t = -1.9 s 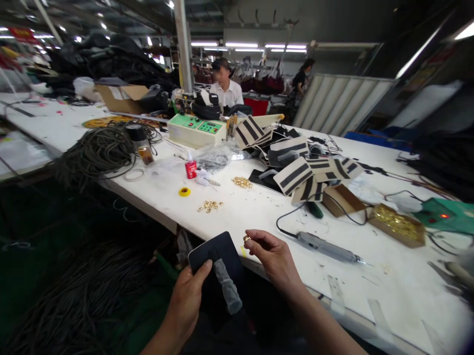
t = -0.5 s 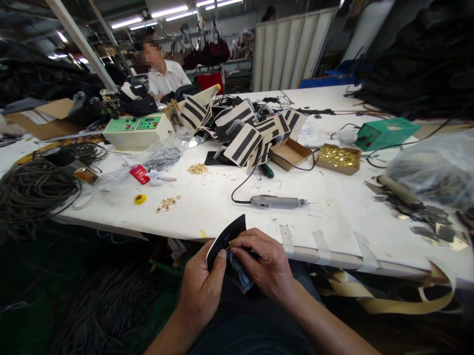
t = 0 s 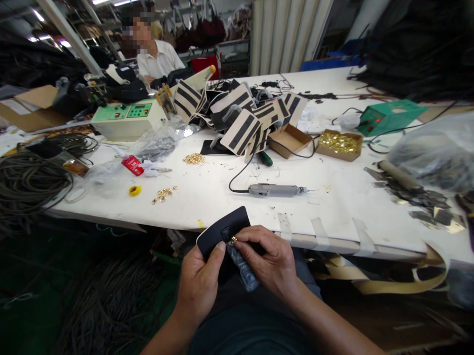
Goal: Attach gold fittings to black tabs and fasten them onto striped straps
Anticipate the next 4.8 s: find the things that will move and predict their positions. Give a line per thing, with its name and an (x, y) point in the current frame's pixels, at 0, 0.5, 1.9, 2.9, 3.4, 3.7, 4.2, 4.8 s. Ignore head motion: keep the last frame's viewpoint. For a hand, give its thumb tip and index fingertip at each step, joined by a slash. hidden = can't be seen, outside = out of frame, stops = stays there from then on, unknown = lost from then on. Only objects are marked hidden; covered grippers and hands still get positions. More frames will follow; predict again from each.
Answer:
black and beige striped panel: (226, 242) (228, 245) (232, 239) (239, 245) (234, 249) (227, 248) (230, 245) (236, 243)
left hand: (223, 243)/(226, 234) (224, 245)/(225, 234) (227, 270)/(230, 238) (236, 229)/(231, 224) (236, 218)/(233, 213) (235, 209)/(233, 205) (230, 216)/(233, 199) (236, 215)/(238, 209)
right hand: (237, 242)/(236, 243) (236, 244)/(234, 244) (227, 273)/(237, 237) (247, 229)/(250, 232) (240, 216)/(246, 222) (239, 208)/(241, 210) (240, 212)/(243, 213) (241, 213)/(245, 213)

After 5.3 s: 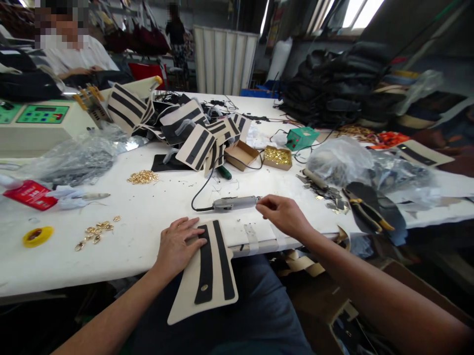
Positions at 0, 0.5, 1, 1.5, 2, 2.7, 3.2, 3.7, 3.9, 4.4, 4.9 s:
black and beige striped panel: (205, 268) (206, 267) (208, 271) (208, 271) (209, 269) (209, 269) (210, 269) (213, 273) stops
small gold screw: hidden (240, 220) hidden hidden hidden hidden hidden hidden hidden (201, 227) (199, 232)
right hand: (255, 209)/(255, 212) (261, 220)/(258, 222) (240, 222)/(238, 222) (239, 222)/(236, 223) (240, 217)/(239, 222) (237, 220)/(235, 222) (237, 221)/(237, 225) (203, 232)/(201, 237) (203, 232)/(202, 237) (202, 232)/(204, 232) (203, 230)/(200, 234)

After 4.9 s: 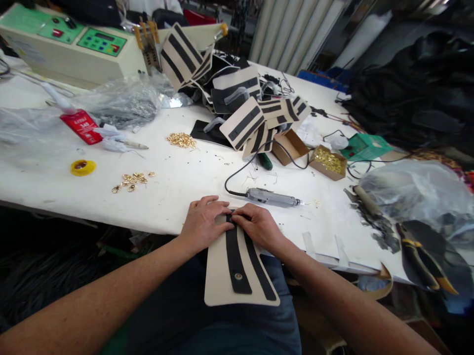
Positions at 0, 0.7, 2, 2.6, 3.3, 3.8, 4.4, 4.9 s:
black and beige striped panel: (237, 262) (234, 260) (237, 268) (238, 273) (235, 270) (240, 260) (244, 292) (287, 341)
gray electric screwdriver: (273, 197) (283, 181) (273, 191) (272, 188) (262, 187) (283, 165) (267, 197) (276, 201)
left hand: (231, 224)/(232, 213) (231, 225)/(232, 215) (232, 222)/(232, 213) (232, 223)/(232, 215) (232, 224)/(232, 212) (235, 226)/(231, 211) (234, 249)/(227, 243) (238, 296)/(250, 327)
right hand: (235, 217)/(232, 220) (288, 170)/(275, 177) (231, 200)/(242, 202) (231, 198)/(240, 203) (227, 193)/(236, 204) (263, 182)/(266, 189) (273, 205)/(278, 192) outside/(282, 311)

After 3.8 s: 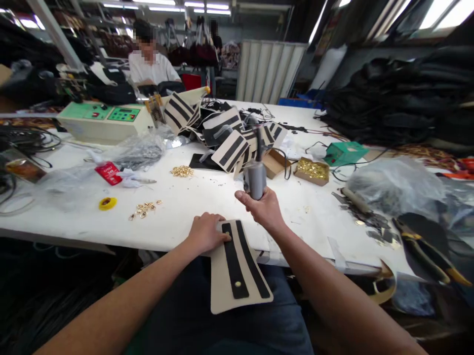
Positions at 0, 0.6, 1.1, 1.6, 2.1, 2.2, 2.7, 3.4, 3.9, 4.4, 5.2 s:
black and beige striped panel: (236, 266) (234, 288) (248, 298) (258, 348) (237, 337) (235, 335) (231, 326) (225, 340) (225, 342) (230, 342) (221, 274)
gold ring fitting: hidden hidden (236, 275) (239, 313) (235, 314) (232, 315) (227, 310) (230, 317) (232, 320) (236, 340) (222, 247)
gray electric screwdriver: (255, 179) (255, 208) (264, 210) stops
left hand: (228, 236)/(224, 223) (224, 252)/(218, 247) (218, 275)/(224, 292) (226, 318)/(234, 329) (224, 314)/(220, 320) (221, 311)/(216, 316) (215, 310)/(211, 293) (212, 326)/(228, 329) (211, 329)/(225, 324) (210, 350)/(224, 346) (213, 259)/(218, 247)
right hand: (236, 194)/(244, 199) (258, 213)/(262, 202) (279, 317)/(245, 279) (249, 321)/(232, 314) (242, 339)/(243, 314) (240, 325)/(238, 311) (229, 309)/(230, 312) (233, 321)/(230, 325) (245, 335)/(228, 336) (252, 301)/(235, 293) (257, 269)/(255, 256)

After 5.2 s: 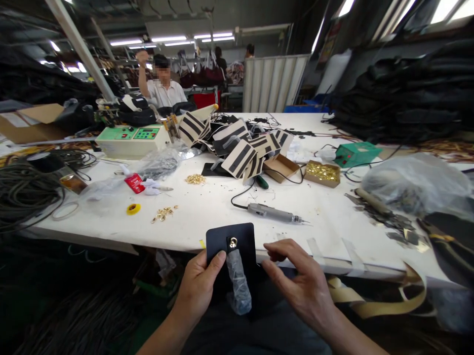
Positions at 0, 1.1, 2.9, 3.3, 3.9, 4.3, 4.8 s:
black and beige striped panel: (233, 266) (244, 275) hidden hidden hidden hidden hidden
black and beige striped panel: (254, 166) (254, 166) (254, 166) (263, 164) (194, 255) (185, 270) (184, 266)
left hand: (225, 251)/(230, 243) (235, 264)/(241, 255) unknown
right hand: (265, 259)/(263, 248) (245, 254)/(244, 257) (271, 160)/(273, 164) (268, 159)/(265, 159) (198, 287)/(193, 280) (175, 204)/(174, 200) (175, 205)/(176, 206)

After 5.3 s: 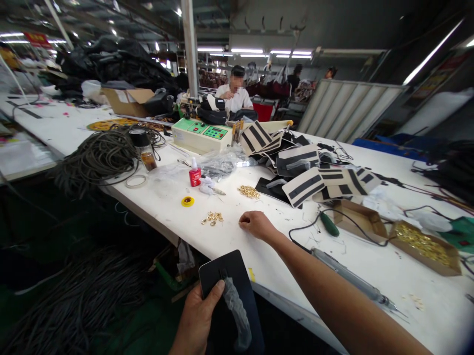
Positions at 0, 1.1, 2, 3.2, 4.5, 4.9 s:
black and beige striped panel: (233, 302) (284, 340) (295, 344) outside outside outside
gold ring fitting: (240, 223) (302, 342) (296, 325) hidden hidden hidden
left hand: (225, 280)/(227, 278) (289, 351)/(280, 332) outside/(295, 331) (316, 328)/(304, 330) (312, 299)/(308, 298) (312, 301)/(310, 299)
right hand: (243, 224)/(241, 225) (305, 353)/(300, 351) outside/(297, 327) (343, 347)/(329, 344) (320, 307)/(324, 316) (318, 305)/(327, 313)

